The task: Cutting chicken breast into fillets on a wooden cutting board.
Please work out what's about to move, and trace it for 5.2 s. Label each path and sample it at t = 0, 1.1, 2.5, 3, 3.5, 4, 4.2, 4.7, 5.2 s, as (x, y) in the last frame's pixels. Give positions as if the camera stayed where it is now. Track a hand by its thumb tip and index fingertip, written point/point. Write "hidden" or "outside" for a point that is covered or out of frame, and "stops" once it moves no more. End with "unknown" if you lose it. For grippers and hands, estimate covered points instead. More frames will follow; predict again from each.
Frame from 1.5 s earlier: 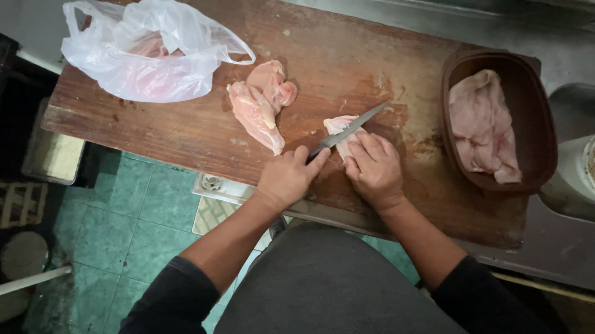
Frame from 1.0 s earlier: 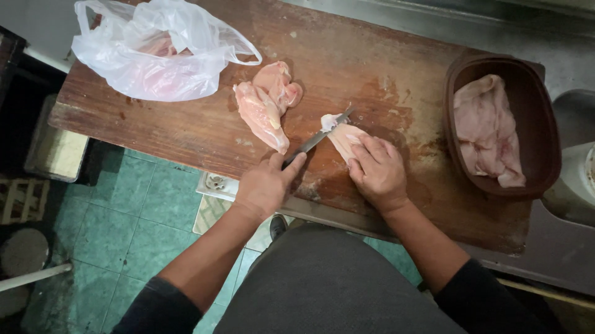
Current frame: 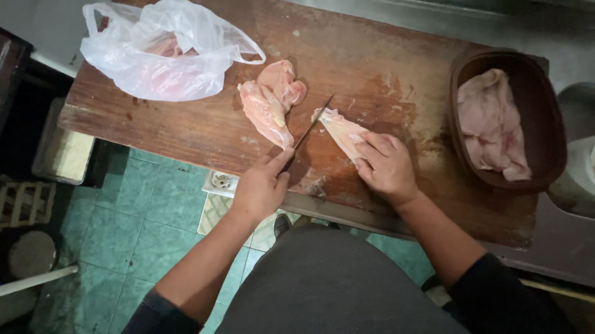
kitchen knife with dark handle: (306, 135) (282, 168) hidden (309, 146) (230, 211) (233, 190) (240, 184) (234, 187) (256, 196)
raw chicken breast: (351, 137) (376, 148) (389, 146) (389, 146) (375, 148) (366, 140) (350, 142) (349, 136) (356, 135)
small chicken trimming: (317, 115) (308, 131) outside hidden hidden hidden hidden hidden hidden
left hand: (284, 176)/(290, 150) (260, 205)/(271, 177) unknown
right hand: (359, 161)/(357, 145) (388, 166)/(384, 152) outside (430, 239)/(420, 223) (382, 149)/(380, 133) (371, 139)/(378, 131) (352, 160)/(355, 145) (333, 161)/(334, 147) (338, 159)/(338, 136)

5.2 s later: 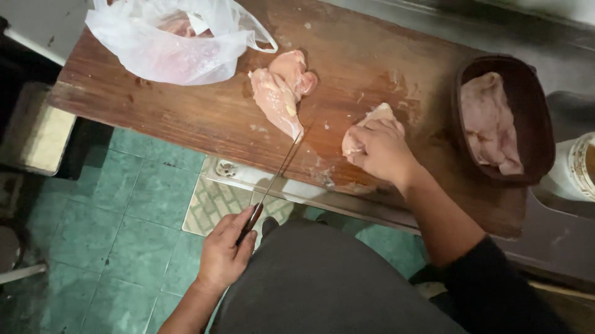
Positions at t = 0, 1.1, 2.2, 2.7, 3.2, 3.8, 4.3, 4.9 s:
kitchen knife with dark handle: (271, 187) (347, 168) (339, 145) (338, 151) (353, 160) (356, 149) (353, 142) (356, 140)
left hand: (253, 232)/(250, 207) (314, 215)/(327, 187) (322, 189)/(326, 160) (313, 201)/(317, 173) (322, 208)/(332, 180) (320, 191)/(336, 167) (315, 180)/(332, 156) (325, 183)/(336, 156)
right hand: (351, 153)/(351, 131) (366, 165)/(361, 154) (366, 163)/(362, 151) (353, 151)/(355, 142) (361, 163)/(362, 149) (362, 160)/(362, 147) (362, 159)/(364, 147) (358, 157)/(358, 137)

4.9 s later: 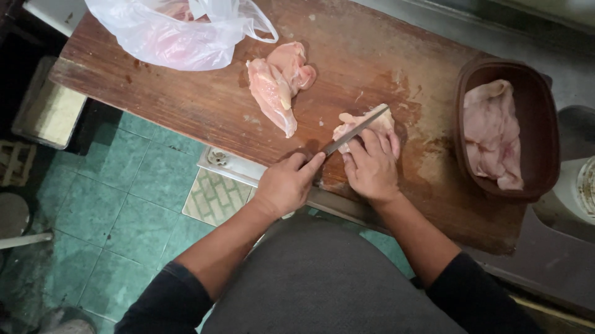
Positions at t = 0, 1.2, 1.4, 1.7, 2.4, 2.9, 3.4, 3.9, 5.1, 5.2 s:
kitchen knife with dark handle: (344, 139) (324, 145) (337, 129) (304, 167) (267, 153) (273, 125) (290, 102) (268, 154) (324, 149) (331, 146)
raw chicken breast: (368, 130) (363, 126) (366, 125) (361, 129) (363, 131) (363, 131) (363, 131) (345, 136) (344, 129) (344, 128)
small chicken trimming: hidden hidden (336, 116) (312, 146) (427, 250) outside hidden hidden hidden hidden
left hand: (309, 180)/(322, 153) (303, 187)/(312, 157) (308, 177)/(315, 149) (281, 211)/(285, 183) (251, 200)/(248, 174) (242, 169)/(253, 148) (247, 136)/(267, 116) (240, 200)/(240, 173) (302, 192)/(306, 163) (311, 188)/(314, 160)
right hand: (346, 157)/(347, 136) (342, 156)/(343, 139) (342, 157)/(342, 139) (342, 158)/(342, 141) (298, 167)/(301, 160) outside (395, 274)/(397, 262) (353, 122)/(376, 114) (356, 135)/(375, 106) (355, 135)/(372, 105)

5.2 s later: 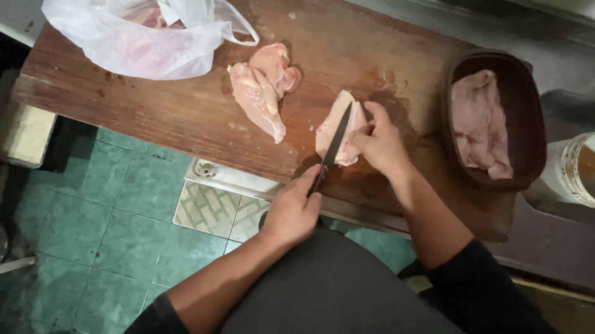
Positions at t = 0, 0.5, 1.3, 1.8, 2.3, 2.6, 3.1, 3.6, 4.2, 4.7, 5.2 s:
kitchen knife with dark handle: (333, 150) (342, 156) (343, 163) (351, 162) (306, 185) (270, 193) (248, 197) (249, 181) (254, 184) (227, 190) (315, 177)
raw chicken breast: (342, 129) (340, 131) (343, 132) (345, 132) (346, 137) (344, 138) (348, 140) (373, 109) (344, 147) (342, 149) (352, 148)
left hand: (316, 195)/(317, 165) (335, 204)/(329, 170) (334, 215)/(328, 181) (344, 214)/(339, 181) (303, 245)/(296, 209) (273, 252)/(260, 217) (251, 258)/(238, 225) (241, 242)/(235, 206) (235, 242)/(233, 206) (211, 251)/(207, 216) (293, 231)/(294, 196)
right hand: (354, 136)/(368, 104) (351, 135)/(358, 105) (356, 133)/(362, 111) (360, 132)/(365, 110) (366, 134)/(366, 113) (359, 138)/(359, 131) (352, 130)/(350, 119) (392, 110)/(396, 99) (352, 141)/(351, 130) (351, 129)/(350, 128) (381, 121)/(391, 95)

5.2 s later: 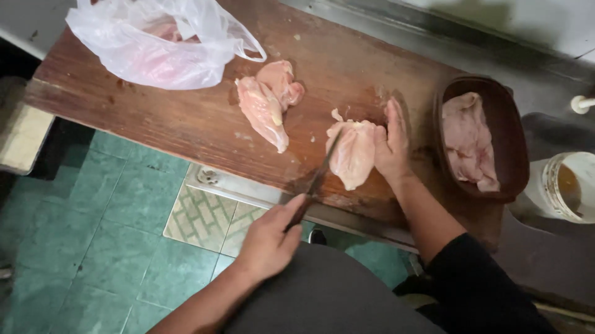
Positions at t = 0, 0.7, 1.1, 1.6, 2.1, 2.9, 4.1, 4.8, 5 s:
kitchen knife with dark handle: (319, 176) (348, 146) (349, 148) (345, 158) (342, 166) (338, 160) (351, 164) (350, 191) (346, 177)
left hand: (297, 229)/(299, 194) (341, 189)/(337, 161) (333, 189)/(332, 163) (330, 192)/(328, 167) (328, 197)/(327, 172) (321, 197)/(320, 171) (329, 204)/(332, 176) (322, 226)/(330, 200) (321, 223)/(327, 195)
right hand: (380, 128)/(389, 103) (352, 136)/(366, 101) (351, 137)/(366, 105) (355, 133)/(371, 103) (356, 132)/(372, 104) (373, 135)/(381, 123) (381, 146)/(383, 136) (381, 151)/(388, 136) (389, 152)/(394, 137)

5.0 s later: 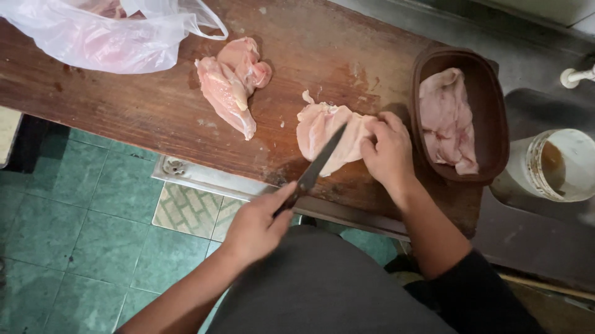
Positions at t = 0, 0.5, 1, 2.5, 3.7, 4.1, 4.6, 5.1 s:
kitchen knife with dark handle: (316, 167) (344, 145) (338, 163) (348, 169) (238, 183) (237, 183) (237, 184) (254, 189)
left hand: (289, 216)/(296, 186) (326, 185)/(326, 157) (321, 195)/(324, 168) (323, 208)/(331, 179) (230, 241)/(221, 211) (226, 238)/(218, 209) (225, 239)/(219, 209) (240, 245)/(234, 214)
right hand: (365, 138)/(370, 122) (351, 132)/(376, 103) (352, 128)/(378, 101) (378, 139)/(382, 120) (327, 126)/(333, 94) (337, 115)/(344, 97) (360, 118)/(360, 100) (350, 106)/(348, 100)

